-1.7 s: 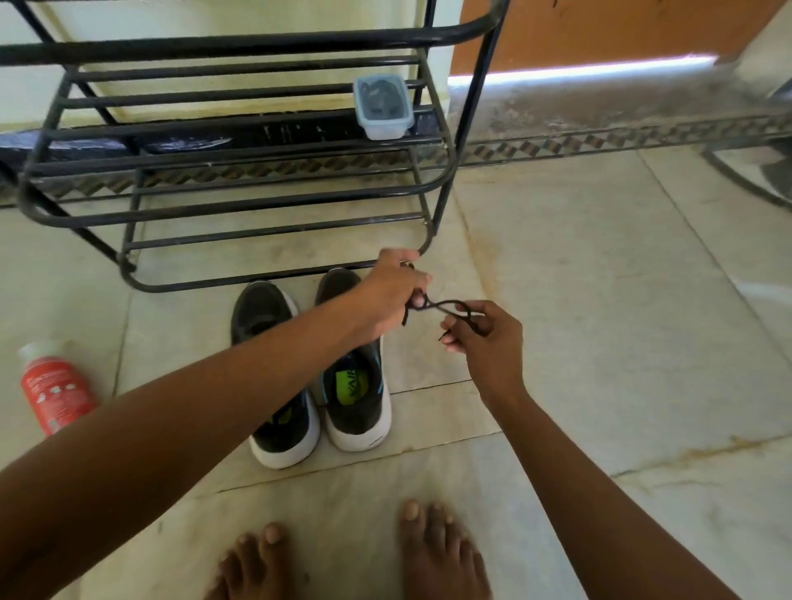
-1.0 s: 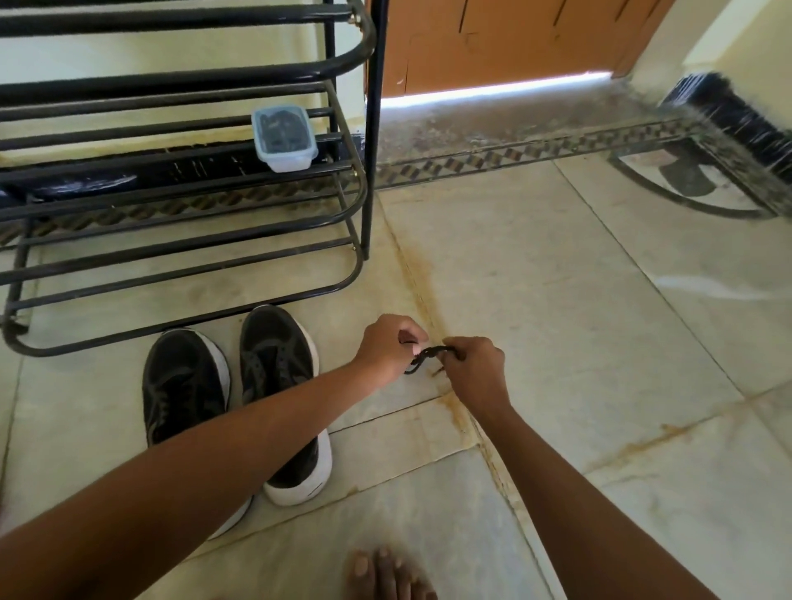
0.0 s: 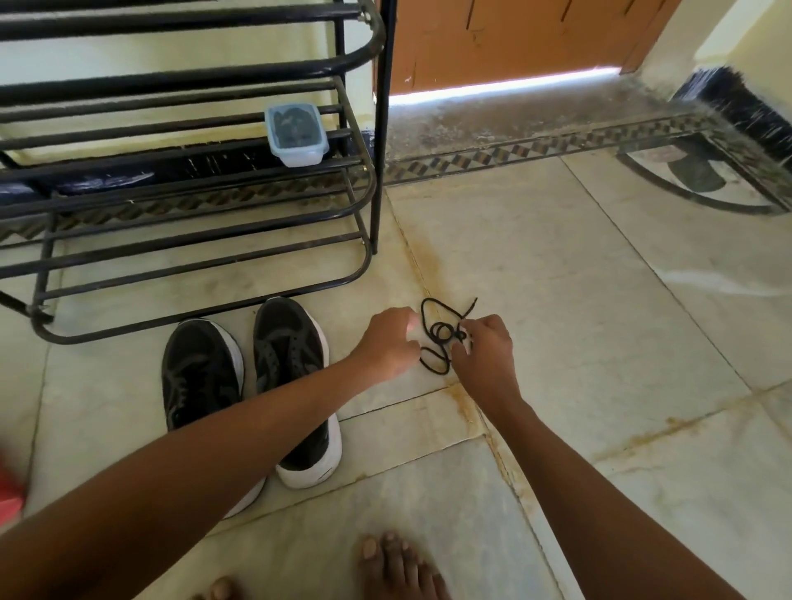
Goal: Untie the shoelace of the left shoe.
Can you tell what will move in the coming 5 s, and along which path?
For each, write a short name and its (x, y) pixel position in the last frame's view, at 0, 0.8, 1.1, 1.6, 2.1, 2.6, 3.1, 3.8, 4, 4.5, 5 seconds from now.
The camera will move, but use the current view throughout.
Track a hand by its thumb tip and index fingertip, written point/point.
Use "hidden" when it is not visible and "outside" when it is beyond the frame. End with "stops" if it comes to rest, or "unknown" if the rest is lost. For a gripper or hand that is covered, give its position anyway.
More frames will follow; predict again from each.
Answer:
black shoelace: (198, 391) (198, 391) (198, 391) (201, 401) (197, 394) (188, 385) (170, 382) (140, 374) (163, 390) (193, 390) (183, 390)
left hand: (411, 342)/(413, 319) (189, 440)/(176, 395) (177, 427)/(182, 397) (187, 395)/(194, 395) (190, 381)/(181, 381) (162, 375)/(177, 376) (127, 348)/(137, 356) (92, 326)/(104, 337) (158, 371)/(158, 371) (189, 435)/(178, 380) (189, 434)/(182, 386)
right hand: (461, 341)/(463, 327) (226, 397)/(230, 366) (223, 415)/(222, 378) (230, 432)/(225, 373) (235, 430)/(230, 370) (239, 438)/(230, 380) (240, 434)/(229, 375) (244, 434)/(234, 374) (238, 433)/(231, 372) (218, 387)/(202, 385) (201, 376)/(182, 377)

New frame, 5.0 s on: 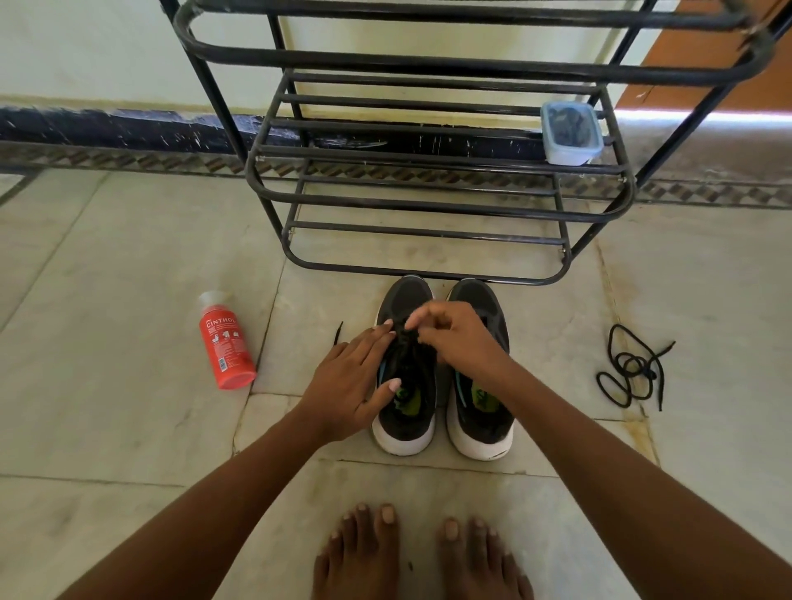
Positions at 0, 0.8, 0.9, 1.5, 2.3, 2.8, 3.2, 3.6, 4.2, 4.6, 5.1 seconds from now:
black shoelace: (406, 335) (410, 337) (413, 330) (433, 317) (415, 336) (415, 337) (411, 339) (397, 335) (386, 334) (384, 338) (363, 341)
left hand: (398, 374)/(393, 331) (401, 373)/(392, 331) (400, 374)/(392, 331) (400, 374)/(393, 330) (405, 335)/(411, 333) (403, 337)/(403, 334) (401, 338)/(405, 323) (388, 311)/(397, 313) (393, 289)/(392, 309) (396, 325)/(394, 325) (381, 293)/(371, 304)
right hand: (423, 329)/(410, 324) (416, 342)/(418, 341) (419, 310)/(420, 319) (468, 275)/(461, 288) (442, 342)/(451, 302) (425, 369)/(426, 350) (423, 393)/(439, 345) (425, 396)/(438, 344) (425, 397)/(443, 345) stops

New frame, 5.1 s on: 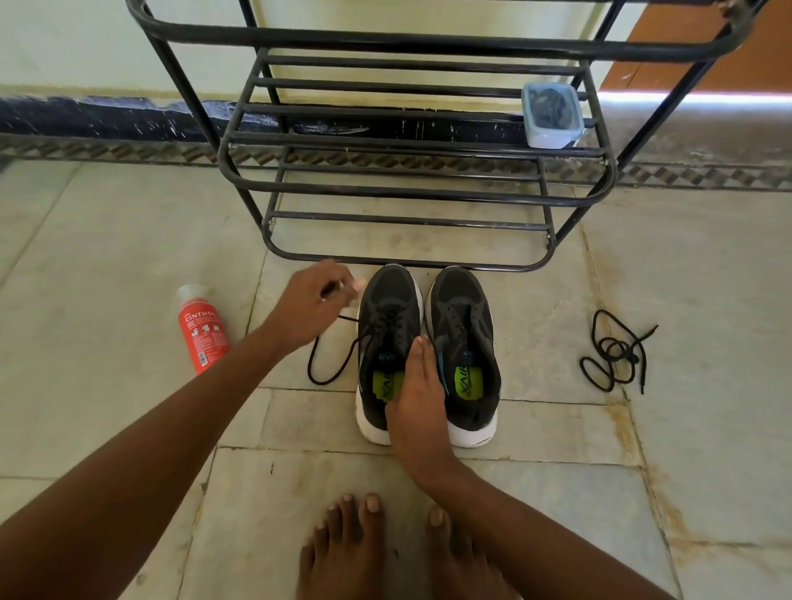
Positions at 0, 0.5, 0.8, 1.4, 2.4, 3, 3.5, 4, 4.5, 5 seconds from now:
black shoelace: (344, 332) (386, 327) (385, 324) (386, 323) (399, 309) (427, 311) (401, 321) (390, 317) (391, 314) (379, 315)
left hand: (362, 283)/(352, 294) (383, 349)/(376, 306) (380, 346)/(375, 306) (384, 347)/(376, 309) (384, 347)/(375, 309) (384, 348)/(375, 310) (378, 324)/(383, 315) (373, 328)/(366, 317) (381, 285)/(388, 283) (376, 283)/(385, 285)
right hand: (407, 389)/(428, 334) (400, 323)/(390, 318) (392, 321)/(382, 314) (394, 326)/(391, 314) (403, 313)/(408, 299) (464, 245)/(463, 261) (422, 347)/(418, 332) (408, 371)/(414, 323) (412, 376)/(420, 326) (414, 373)/(423, 323)

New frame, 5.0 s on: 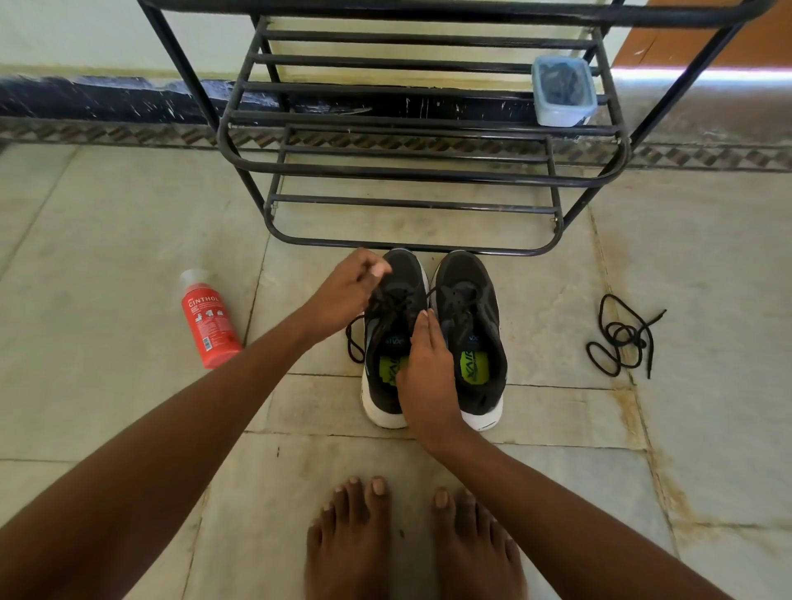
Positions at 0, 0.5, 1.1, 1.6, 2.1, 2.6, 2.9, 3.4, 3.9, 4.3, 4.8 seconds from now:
black shoelace: (384, 299) (365, 299) (355, 290) (357, 316) (345, 299) (345, 299) (343, 298) (347, 299) (422, 280) (425, 286) (405, 294)
left hand: (381, 267)/(390, 270) (354, 242)/(360, 252) (328, 228)/(328, 237) (377, 315)/(365, 277) (388, 333)/(379, 294) (385, 334)/(378, 298) (387, 333)/(379, 297) (389, 333)/(380, 296) (389, 332)/(380, 295) (389, 333)/(381, 296) (378, 299)/(381, 293)
right hand: (420, 358)/(429, 308) (418, 355)/(429, 306) (416, 354)/(429, 305) (414, 306)/(409, 280) (408, 300)/(399, 282) (408, 301)/(403, 294) (404, 298)/(410, 291) (416, 297)/(420, 299) (452, 229)/(438, 245) (427, 273)/(431, 280) (440, 291)/(450, 290)

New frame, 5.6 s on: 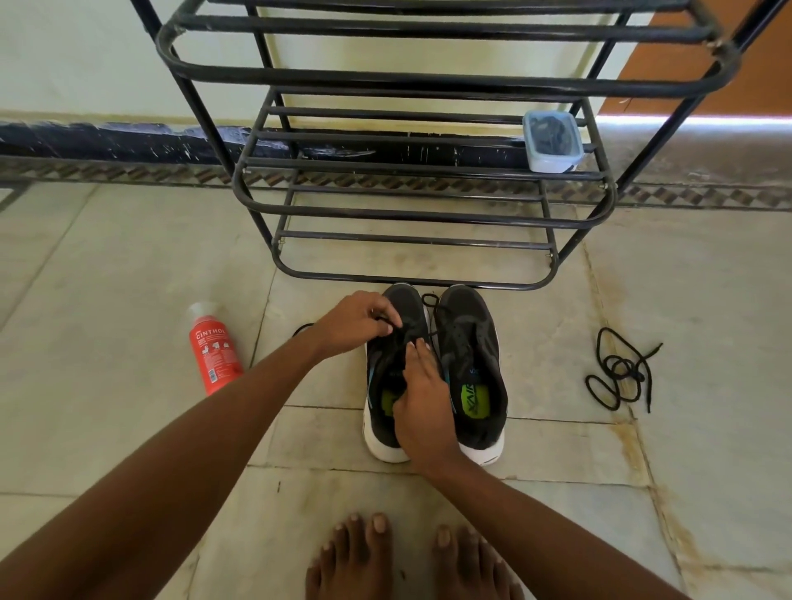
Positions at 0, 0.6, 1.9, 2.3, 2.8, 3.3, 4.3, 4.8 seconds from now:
black shoelace: (391, 324) (391, 319) (372, 309) (374, 308) (350, 321) stops
left hand: (386, 328)/(397, 328) (394, 297)/(393, 302) (374, 263)/(382, 273) (367, 274)/(372, 279) (348, 315)/(346, 302) (398, 357)/(387, 312) stops
right hand: (415, 390)/(418, 339) (414, 388)/(417, 336) (410, 390)/(415, 336) (412, 390)/(416, 337) (406, 353)/(412, 321) (408, 328)/(400, 315) (399, 322)/(402, 325) (417, 329)/(412, 324)

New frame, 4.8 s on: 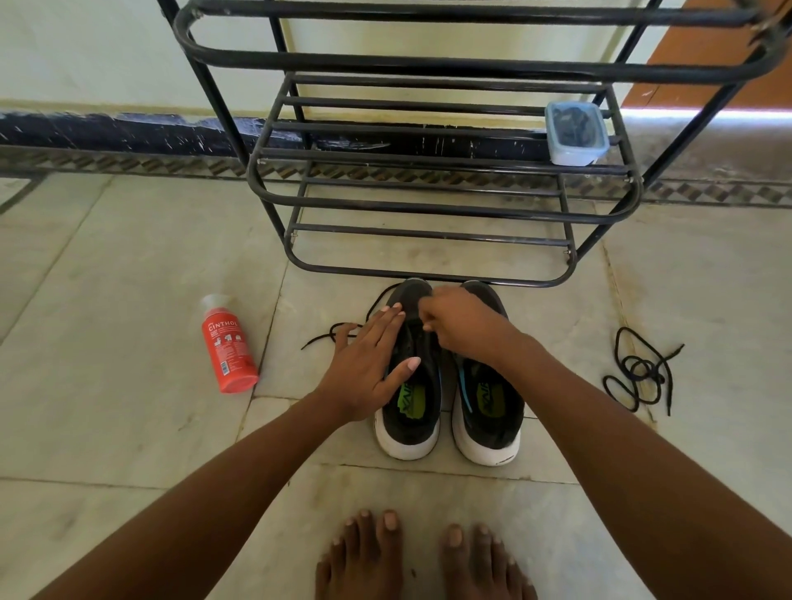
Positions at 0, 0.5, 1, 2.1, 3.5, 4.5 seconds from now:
black shoelace: (365, 319) (386, 305) (451, 319) (439, 317) (398, 272) (403, 265)
left hand: (413, 354)/(401, 312) (412, 354)/(403, 312) (413, 353)/(403, 313) (380, 297)/(388, 304) (385, 210)/(396, 236) (391, 243)/(366, 240)
right hand: (431, 325)/(426, 320) (418, 331)/(420, 324) (453, 269)/(450, 282) (419, 367)/(424, 336) (417, 371)/(422, 332) (413, 344)/(426, 314)

